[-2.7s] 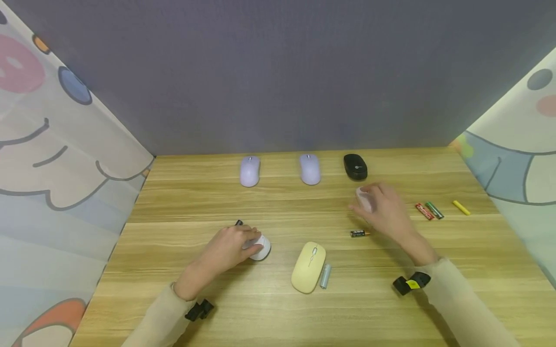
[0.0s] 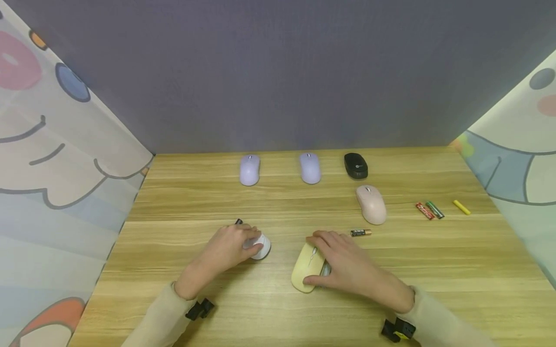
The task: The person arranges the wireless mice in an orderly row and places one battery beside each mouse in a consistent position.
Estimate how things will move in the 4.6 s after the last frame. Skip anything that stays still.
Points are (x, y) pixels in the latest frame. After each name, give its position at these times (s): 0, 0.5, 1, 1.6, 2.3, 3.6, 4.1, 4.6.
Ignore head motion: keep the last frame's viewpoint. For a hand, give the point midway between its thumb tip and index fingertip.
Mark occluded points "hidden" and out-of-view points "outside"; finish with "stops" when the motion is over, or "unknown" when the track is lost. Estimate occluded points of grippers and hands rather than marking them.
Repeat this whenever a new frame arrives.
yellow wireless mouse: (308, 267) (307, 267) (306, 267) (306, 267) (305, 266) (317, 217) (318, 214) (317, 210)

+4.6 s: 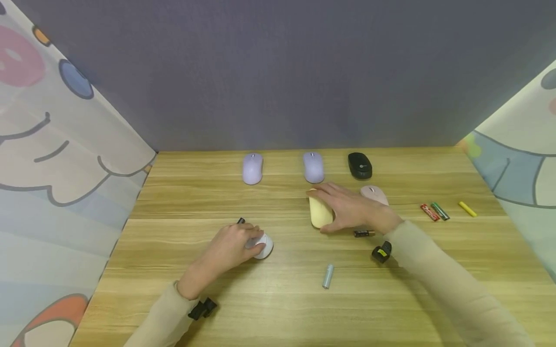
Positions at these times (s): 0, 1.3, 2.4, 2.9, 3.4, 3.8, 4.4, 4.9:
right hand: (315, 213) (315, 214) (319, 206) (333, 200) (349, 195) (358, 196) (368, 197) (369, 198)

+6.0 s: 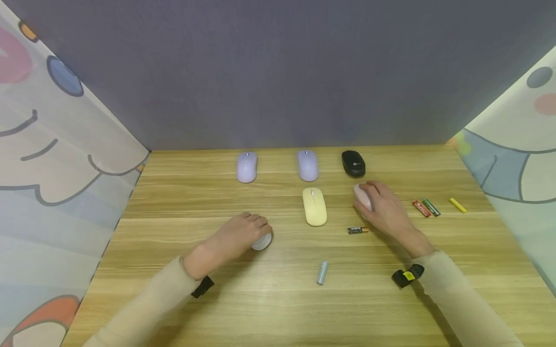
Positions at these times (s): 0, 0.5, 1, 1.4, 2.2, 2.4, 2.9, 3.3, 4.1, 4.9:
white wireless mouse: (260, 237) (258, 215) (258, 213) (253, 209) (248, 206) (247, 205) stops
left hand: (255, 238) (255, 224) (262, 218) (257, 214) (250, 210) (249, 210) (249, 210) (249, 210) (227, 202) (205, 203)

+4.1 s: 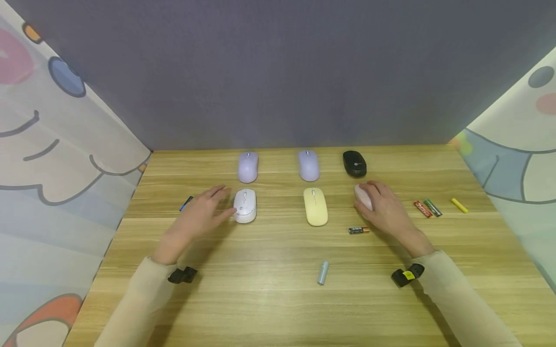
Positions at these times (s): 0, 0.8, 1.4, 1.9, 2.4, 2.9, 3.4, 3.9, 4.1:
black and blue battery: (186, 203) (186, 203) (186, 203) (192, 205) (192, 205) (196, 204) (201, 195) (225, 172) hidden
left hand: (228, 202) (206, 202) (182, 202) (186, 208) (187, 207) (191, 207) (196, 198) (220, 174) unknown

